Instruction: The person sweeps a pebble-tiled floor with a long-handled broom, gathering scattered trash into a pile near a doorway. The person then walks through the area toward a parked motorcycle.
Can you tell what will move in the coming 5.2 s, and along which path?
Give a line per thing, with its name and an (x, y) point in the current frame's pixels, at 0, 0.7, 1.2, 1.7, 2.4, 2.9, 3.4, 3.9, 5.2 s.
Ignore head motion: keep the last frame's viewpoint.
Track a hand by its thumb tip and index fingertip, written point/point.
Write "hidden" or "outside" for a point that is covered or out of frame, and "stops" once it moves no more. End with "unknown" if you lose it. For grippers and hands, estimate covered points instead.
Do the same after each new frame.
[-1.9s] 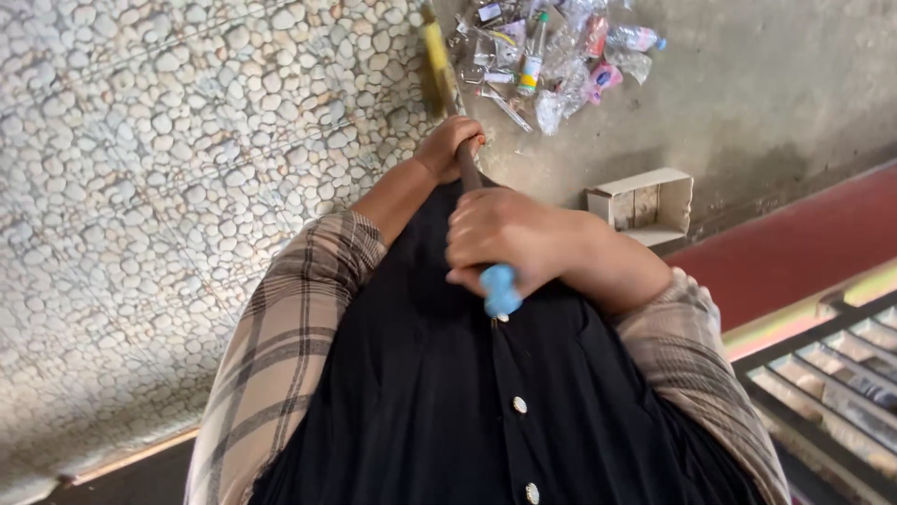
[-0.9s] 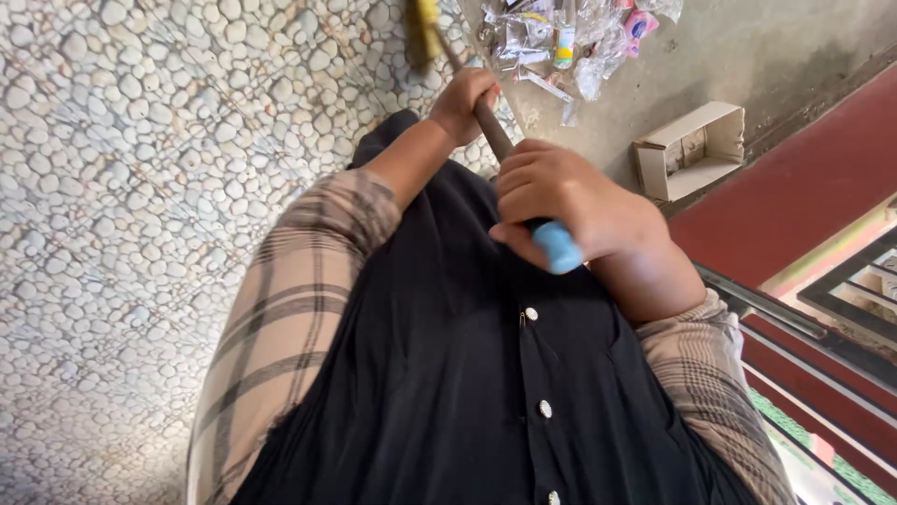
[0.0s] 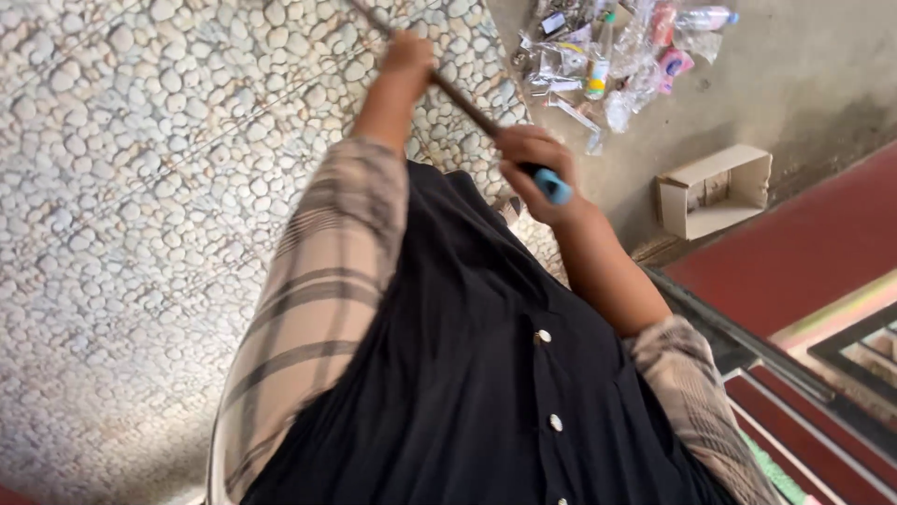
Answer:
long-handled broom with yellow head: (442, 84) (631, 225) (464, 265) (543, 285) (562, 334) (693, 445) (677, 370) (777, 424) (615, 357)
left hand: (428, 70)/(426, 64) (587, 199)/(579, 198) (444, 250)/(432, 255) (553, 239)/(532, 243) (570, 290)/(545, 294) (679, 424)/(682, 422) (642, 336)/(638, 331) (723, 406)/(751, 381) (551, 309)/(541, 282)
right hand: (502, 168)/(504, 157) (807, 393)/(814, 394) (658, 351)/(653, 346) (572, 465)/(592, 456) (584, 504)/(599, 493) outside outside (839, 460)/(820, 465) (652, 309)/(666, 293)

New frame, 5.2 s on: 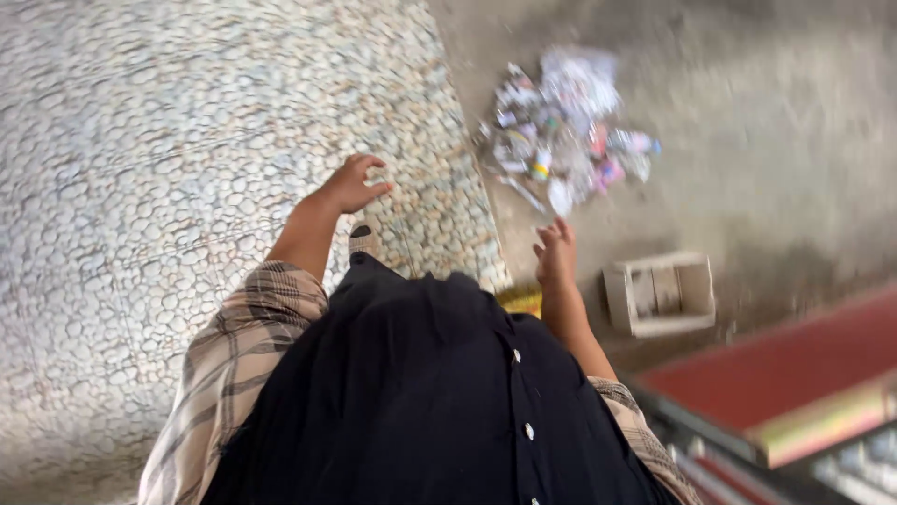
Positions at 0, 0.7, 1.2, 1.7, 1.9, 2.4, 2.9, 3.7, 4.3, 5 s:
left hand: (389, 189)/(380, 168) (283, 283)/(274, 264) (177, 344)/(168, 327) (106, 332)/(98, 336) (104, 228)/(100, 227) (209, 273)/(181, 260) (212, 398)/(178, 409) (114, 245)/(57, 240) (65, 232)/(37, 228) outside
right hand: (541, 229)/(561, 219) (467, 237)/(485, 220) (377, 230)/(378, 213) (217, 163)/(217, 136) (260, 124)/(272, 104) (360, 195)/(368, 180) (217, 319)/(190, 327) (257, 145)/(250, 116) (129, 128)/(95, 98) (112, 27)/outside

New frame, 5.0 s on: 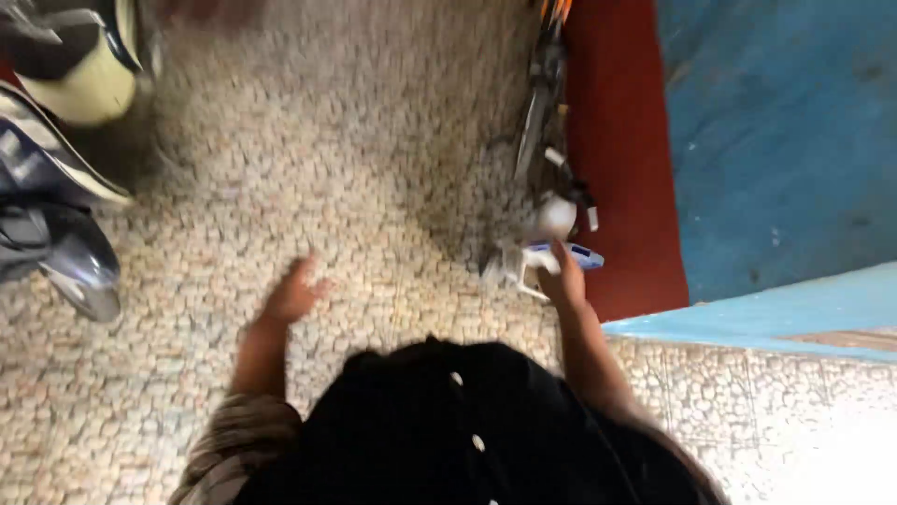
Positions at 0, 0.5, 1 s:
left hand: (332, 281)/(315, 259) (259, 228)/(239, 212) (312, 149)/(310, 126)
right hand: (540, 268)/(555, 235) (468, 175)/(481, 147) (555, 227)/(555, 219)

